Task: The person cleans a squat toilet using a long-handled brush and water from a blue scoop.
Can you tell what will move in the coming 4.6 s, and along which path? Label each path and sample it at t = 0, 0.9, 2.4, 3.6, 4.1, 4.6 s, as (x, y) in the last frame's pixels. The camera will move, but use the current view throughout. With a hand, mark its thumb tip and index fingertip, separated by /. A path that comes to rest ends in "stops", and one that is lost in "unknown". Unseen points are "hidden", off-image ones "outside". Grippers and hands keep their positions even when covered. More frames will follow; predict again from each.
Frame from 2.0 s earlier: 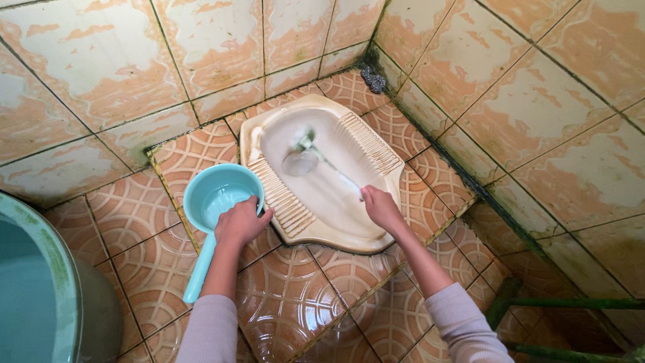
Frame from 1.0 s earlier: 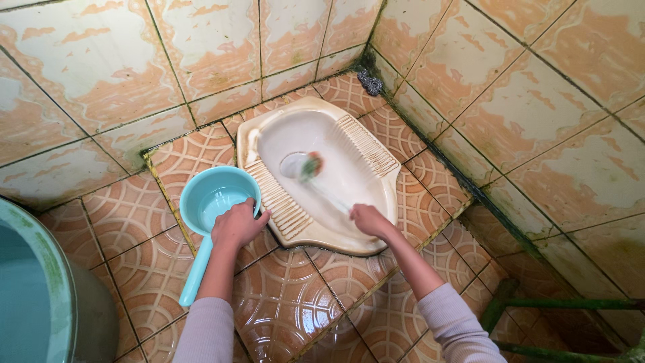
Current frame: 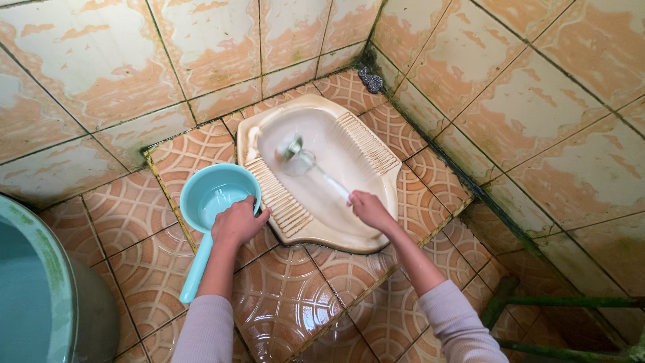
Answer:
long-handled toilet brush: (319, 173) (326, 169) (327, 191) (338, 179) (326, 188) (326, 191)
right hand: (349, 199)/(347, 211) (353, 199)/(355, 210) (359, 208)/(359, 210) (369, 201)/(369, 204) (354, 208)/(357, 211) (361, 206)/(361, 207)

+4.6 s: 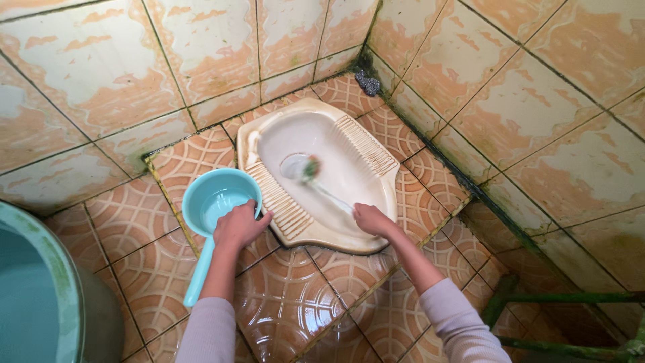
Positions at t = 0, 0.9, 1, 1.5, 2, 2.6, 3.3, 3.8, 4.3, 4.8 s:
long-handled toilet brush: (326, 193) (291, 170) (308, 184) (320, 147) (291, 168) (292, 170) (308, 150) (333, 197) (330, 145) (295, 155)
right hand: (361, 206)/(361, 207) (321, 182)/(324, 186) (335, 186)/(338, 192) (321, 162)/(321, 167) (318, 186)/(323, 197) (313, 184)/(319, 194) (320, 164)/(316, 174) (363, 203)/(378, 212) (331, 161)/(335, 167) (323, 173)/(325, 186)

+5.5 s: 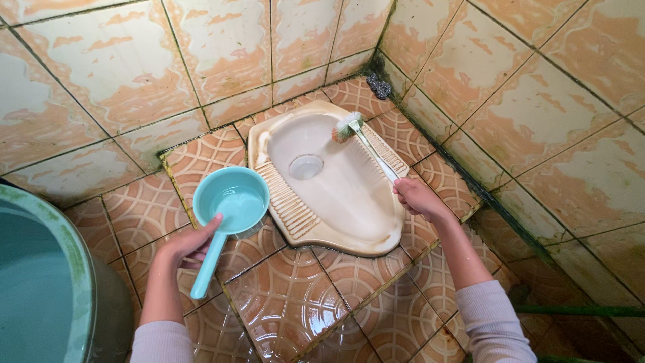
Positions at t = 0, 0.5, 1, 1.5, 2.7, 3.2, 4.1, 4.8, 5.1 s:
light blue plastic water scoop: (230, 209) (236, 193) (249, 183) (264, 171) (324, 172) (237, 167) (221, 189) stops
long-handled toilet brush: (373, 151) (359, 169) (366, 170) (376, 167) (397, 155) (375, 215) (329, 195) (340, 182) (321, 189)
left hand: (217, 220)/(213, 246) (241, 217)/(227, 217) (254, 212)/(236, 207) (272, 202)/(251, 197) (326, 204)/(309, 197) (251, 187)/(249, 190) (235, 205)/(232, 212) stops
right hand: (397, 183)/(397, 194) (383, 193)/(385, 205) (389, 194)/(392, 206) (398, 192)/(400, 204) (419, 185)/(419, 197) (407, 216)/(399, 213) (358, 206)/(363, 210) (370, 199)/(372, 200) (357, 206)/(360, 215)

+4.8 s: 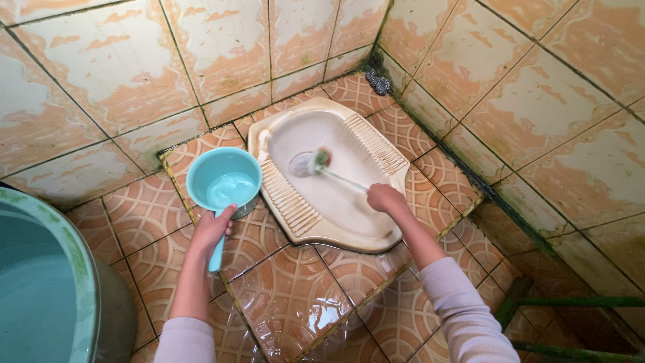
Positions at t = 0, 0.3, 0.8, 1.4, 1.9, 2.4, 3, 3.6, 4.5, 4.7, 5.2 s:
long-handled toilet brush: (341, 177) (322, 184) (331, 186) (343, 177) (326, 189) (344, 159) (343, 172) (347, 159) (345, 168) (357, 154) (354, 160)
left hand: (235, 206)/(233, 214) (236, 205)/(233, 210) (261, 213)/(243, 195) (258, 211)/(243, 202) stops
right hand: (371, 193)/(373, 195) (358, 201)/(361, 210) (362, 197)/(364, 200) (373, 196)/(374, 197) (355, 203)/(361, 212) (374, 180)/(369, 173) (375, 190)/(368, 180) (378, 186)/(371, 176) (376, 188)/(370, 181) (378, 178)/(379, 171) (377, 179)/(377, 173)

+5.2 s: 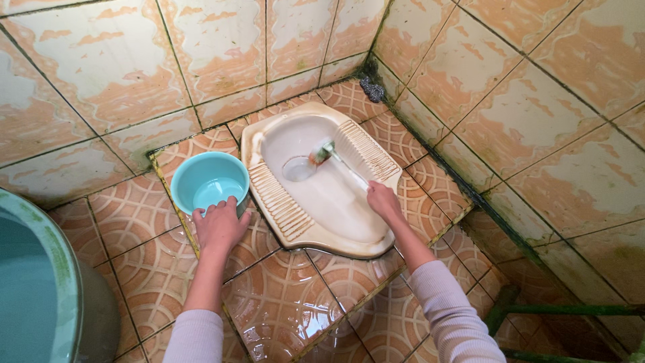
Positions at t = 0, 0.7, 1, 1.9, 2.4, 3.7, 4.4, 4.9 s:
light blue plastic water scoop: (210, 191) (208, 191) (209, 192) (212, 194) (218, 180) (257, 140) outside outside
long-handled toilet brush: (346, 166) (346, 157) (346, 166) (343, 177) (346, 167) (348, 166) (336, 177) (303, 164)
left hand: (247, 213)/(232, 206) (247, 213)/(232, 207) (247, 214)/(232, 206) (208, 202)/(181, 208) (223, 198)/(227, 216) (264, 189)/(254, 174) outside outside/(1, 338)
right hand: (369, 186)/(368, 179) (371, 186)/(369, 179) (370, 188)/(368, 180) (367, 193)/(366, 186) (371, 190)/(370, 183) (376, 189)/(373, 182) (360, 200)/(362, 189) (330, 184)/(334, 173)

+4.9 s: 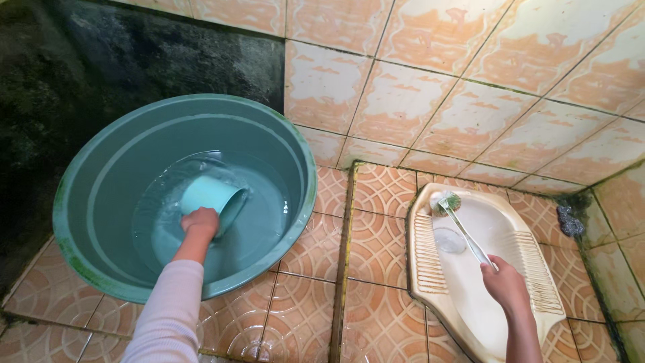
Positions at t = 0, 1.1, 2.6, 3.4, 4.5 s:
light blue plastic water scoop: (213, 205) (330, 97) (409, 217) (372, 214) (379, 217)
long-handled toilet brush: (465, 232) (485, 244) (514, 286) (541, 257) (467, 269)
left hand: (209, 218)/(209, 219) (312, 126)/(306, 134) (396, 236)/(388, 242) (362, 238)/(358, 241) (378, 227)/(362, 194)
right hand: (483, 265)/(490, 257) (501, 278)/(503, 269) (542, 329)/(534, 319) (561, 312)/(554, 300) (492, 307)/(488, 299)

